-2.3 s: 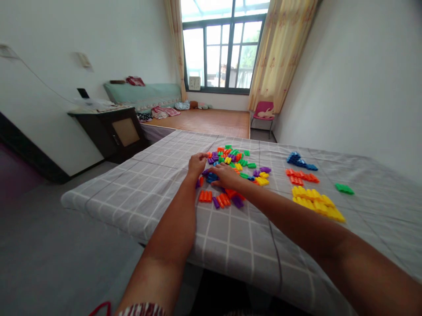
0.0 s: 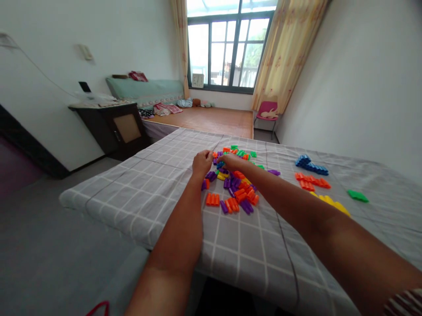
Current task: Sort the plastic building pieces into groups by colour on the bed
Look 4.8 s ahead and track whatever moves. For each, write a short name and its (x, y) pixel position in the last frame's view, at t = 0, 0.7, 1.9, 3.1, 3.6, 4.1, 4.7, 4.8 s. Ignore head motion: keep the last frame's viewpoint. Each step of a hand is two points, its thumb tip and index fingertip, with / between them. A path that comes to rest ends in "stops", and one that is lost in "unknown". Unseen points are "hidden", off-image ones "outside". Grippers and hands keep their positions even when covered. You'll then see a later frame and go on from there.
blue building piece: (221, 164) (291, 151) (318, 163) (318, 162) (324, 168) stops
left hand: (212, 153)/(214, 156) (214, 158)/(214, 159) (215, 158)/(214, 158) (215, 160)/(213, 159) (215, 159)/(214, 159) (215, 160)/(214, 159) (213, 164)/(215, 162) (214, 164)/(216, 163)
right hand: (224, 168)/(217, 165) (293, 157)/(292, 149) (327, 163)/(317, 157) (315, 164)/(311, 161) (325, 163)/(322, 166) (324, 163)/(321, 164) (248, 158)/(240, 153) (243, 161)/(233, 155)

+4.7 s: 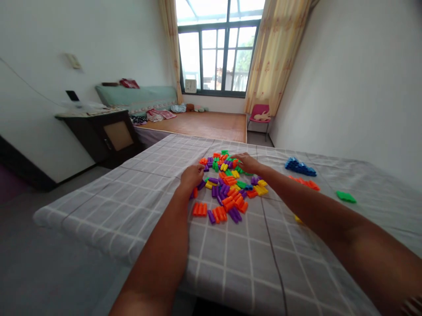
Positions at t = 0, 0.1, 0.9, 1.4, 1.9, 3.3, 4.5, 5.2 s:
purple building piece: hidden hidden (225, 166) (346, 181) (366, 216) hidden hidden (380, 223)
green building piece: hidden hidden hidden hidden hidden (242, 169) (303, 165) (363, 193)
left hand: (203, 171)/(205, 170) (203, 171)/(206, 170) (214, 171)/(217, 168) (214, 171)/(215, 170) (211, 170)/(211, 168) (213, 172)/(214, 170) stops
right hand: (238, 164)/(230, 159) (233, 167)/(224, 161) (223, 171)/(219, 162) (332, 184)/(332, 183) (358, 208)/(360, 208) unknown

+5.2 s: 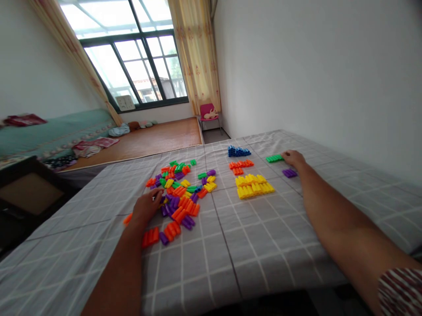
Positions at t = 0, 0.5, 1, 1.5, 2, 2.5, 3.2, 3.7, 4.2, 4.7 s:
green building piece: hidden hidden hidden hidden hidden hidden (145, 189) (222, 153) (286, 154) (284, 156)
left hand: (161, 193)/(163, 192) (174, 198)/(175, 193) (161, 195)/(162, 199) (161, 195)/(163, 198) (163, 195)/(165, 197) (151, 192)/(154, 195) (159, 188)/(157, 185) (164, 191)/(165, 186) stops
right hand: (280, 156)/(282, 157) (280, 153)/(279, 151) (240, 151)/(236, 149) (179, 175)/(175, 172) (192, 176)/(193, 173) (177, 179)/(182, 177) (152, 189)/(154, 185) (223, 152)/(226, 149) (287, 153)/(288, 153) (286, 153)/(288, 155)

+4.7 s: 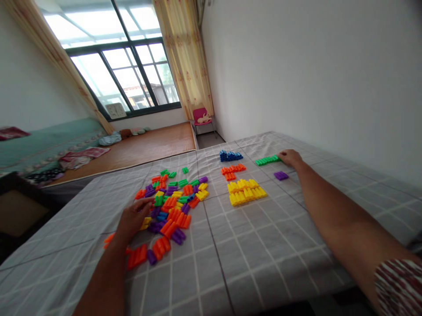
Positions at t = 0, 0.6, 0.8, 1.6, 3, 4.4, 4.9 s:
green building piece: hidden (163, 176) (163, 176) (166, 175) (262, 146) hidden (273, 159)
left hand: (154, 204)/(154, 200) (140, 207)/(144, 202) (148, 208)/(151, 205) (154, 208)/(156, 208) (154, 208)/(157, 203) (161, 206)/(165, 201) (159, 210)/(161, 205)
right hand: (278, 155)/(280, 157) (270, 145)/(268, 143) (234, 157)/(232, 156) (168, 177)/(165, 174) (261, 149)/(259, 143) (270, 148)/(265, 141) (188, 188)/(187, 184)

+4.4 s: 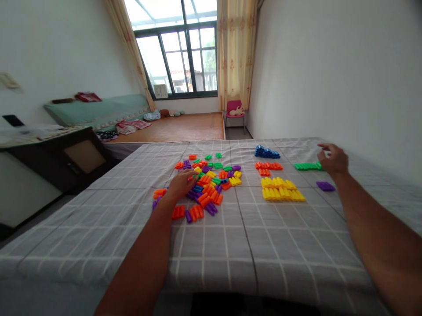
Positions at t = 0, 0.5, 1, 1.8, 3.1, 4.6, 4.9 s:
green building piece: (218, 166) (218, 166) (219, 159) (308, 163) stops
right hand: (318, 153)/(313, 144) (220, 170)/(219, 167) (229, 156)/(230, 151) (313, 168)/(302, 156) (215, 176)/(206, 174) (231, 171)/(223, 169) (235, 162)/(230, 159)

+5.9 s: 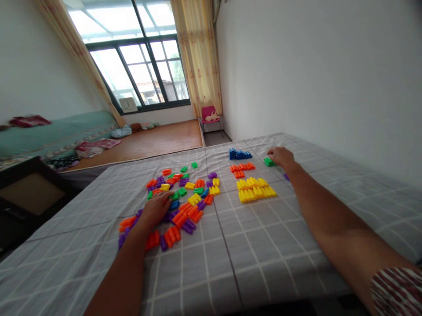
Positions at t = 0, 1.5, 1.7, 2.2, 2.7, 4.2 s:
green building piece: (198, 191) (194, 191) (212, 173) (285, 154) (281, 157) (276, 162)
green building piece: (194, 165) (194, 165) (194, 165) (194, 165) (194, 165) (189, 174)
left hand: (171, 199)/(174, 194) (175, 201)/(182, 198) (175, 201)/(181, 198) (173, 200)/(179, 197) (173, 200)/(179, 197) (157, 195)/(164, 190)
right hand: (268, 157)/(267, 156) (200, 192)/(194, 190) (215, 174)/(211, 171) (285, 150)/(286, 148) (284, 150)/(285, 152) (190, 178)/(188, 174)

